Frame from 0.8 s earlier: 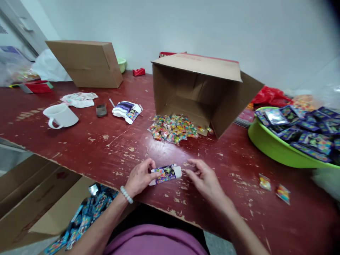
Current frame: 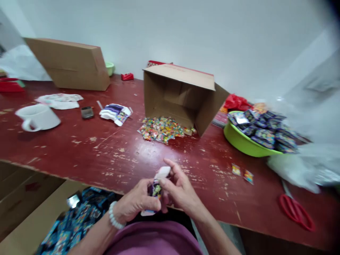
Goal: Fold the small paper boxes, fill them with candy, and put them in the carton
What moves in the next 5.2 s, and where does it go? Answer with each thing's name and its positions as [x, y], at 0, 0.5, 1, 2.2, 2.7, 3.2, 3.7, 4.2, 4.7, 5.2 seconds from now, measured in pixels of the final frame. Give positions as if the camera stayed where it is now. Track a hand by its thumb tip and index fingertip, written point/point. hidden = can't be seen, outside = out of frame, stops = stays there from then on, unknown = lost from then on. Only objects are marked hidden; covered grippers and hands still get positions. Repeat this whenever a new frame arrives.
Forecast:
small purple printed paper box: [156, 190] [162, 181] [161, 186] [158, 198] [159, 196] [162, 191] [158, 182] [162, 180] [166, 190] [164, 186]
yellow-orange candy packet: [236, 170] [236, 170] [236, 170] [236, 170] [236, 170] [236, 170] [232, 167] [178, 173] [173, 172] [170, 176]
left hand: [164, 207]/[168, 201] [170, 186]/[169, 183] [163, 181]/[158, 170] [157, 175]/[168, 180] [157, 174]/[170, 174] [168, 179]/[167, 170] [164, 177]/[159, 163] [164, 182]/[157, 170] [171, 196]/[173, 180] [168, 194]/[173, 175]
right hand: [161, 179]/[162, 162] [167, 174]/[163, 181] [166, 178]/[166, 169] [166, 182]/[166, 184] [166, 177]/[166, 181] [176, 179]/[173, 177] [229, 166]/[232, 161] [181, 172]/[182, 171] [176, 170]/[175, 168] [175, 173]/[171, 173]

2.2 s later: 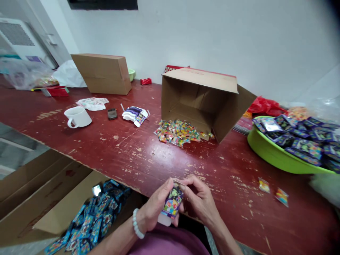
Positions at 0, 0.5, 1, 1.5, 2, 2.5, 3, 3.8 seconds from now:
small purple printed paper box: [173, 200] [174, 199] [177, 194] [173, 185] [178, 183] [181, 194] [179, 189] [174, 188]
yellow-orange candy packet: [264, 186] [264, 186] [264, 186] [257, 179] [194, 178] [189, 176] [186, 180] hidden
left hand: [173, 178]/[183, 184] [173, 176]/[185, 178] [183, 183]/[181, 174] [180, 181]/[174, 166] [179, 185]/[172, 172] [186, 201]/[189, 184] [183, 199]/[188, 179] [176, 171]/[183, 177]
right hand: [182, 186]/[181, 188] [182, 180]/[181, 185] [191, 184]/[188, 182] [254, 178]/[257, 173] [197, 177]/[199, 176] [192, 175]/[191, 173] [191, 178]/[186, 177] [184, 183]/[181, 178]

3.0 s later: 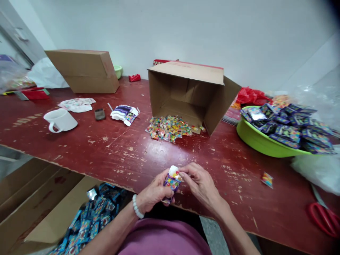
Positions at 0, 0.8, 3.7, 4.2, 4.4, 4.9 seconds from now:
small purple printed paper box: hidden hidden hidden [129, 117] [128, 119] [158, 163]
left hand: [174, 194]/[180, 174] [167, 168]/[175, 173] [150, 148]/[148, 148] [129, 121]/[121, 118] [128, 122]/[120, 120] [154, 170]/[152, 168]
right hand: [181, 173]/[177, 173] [175, 178]/[172, 175] unknown

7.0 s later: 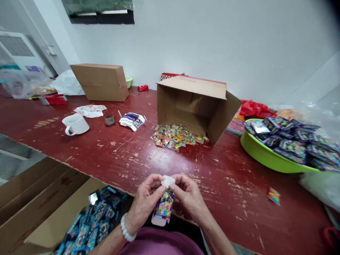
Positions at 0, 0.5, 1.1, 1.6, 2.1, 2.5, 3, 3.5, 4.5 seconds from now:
small purple printed paper box: [164, 203] [164, 199] [165, 201] [172, 198] [155, 187] [160, 182] [167, 197] [167, 193] [167, 196]
orange and blue candy packet: [274, 196] [274, 196] [274, 196] [274, 196] [269, 189] [209, 179] [178, 185] hidden hidden
left hand: [167, 186]/[165, 182] [165, 177]/[175, 182] [170, 181]/[177, 182] [174, 182]/[176, 177] [165, 181]/[162, 171] [165, 176]/[160, 166] [172, 198]/[170, 187] [173, 186]/[176, 183] [168, 173]/[177, 182]
right hand: [170, 184]/[171, 180] [172, 186]/[172, 191] [171, 185]/[172, 191] [183, 188]/[179, 178] [271, 189]/[274, 193] [214, 181]/[215, 178] [180, 188]/[177, 178] [182, 181]/[176, 175] [176, 184]/[173, 181]

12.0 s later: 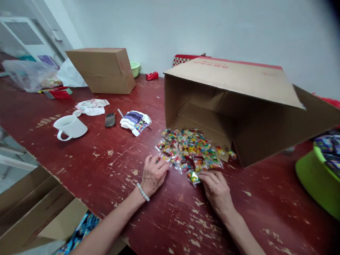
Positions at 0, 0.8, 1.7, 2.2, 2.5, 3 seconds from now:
yellow-green candy packet: [193, 177] [200, 185] [200, 185] [200, 185] [199, 188] [201, 189]
left hand: [167, 167]/[171, 165] [173, 161]/[178, 158] [188, 189]/[197, 186] [187, 191]/[194, 190] [187, 192]/[193, 192] [190, 194]/[194, 194]
right hand: [203, 178]/[197, 176] [226, 185]/[226, 180] [224, 188]/[222, 181] [216, 193]/[212, 188] [200, 200]/[197, 197] [199, 192]/[201, 180]

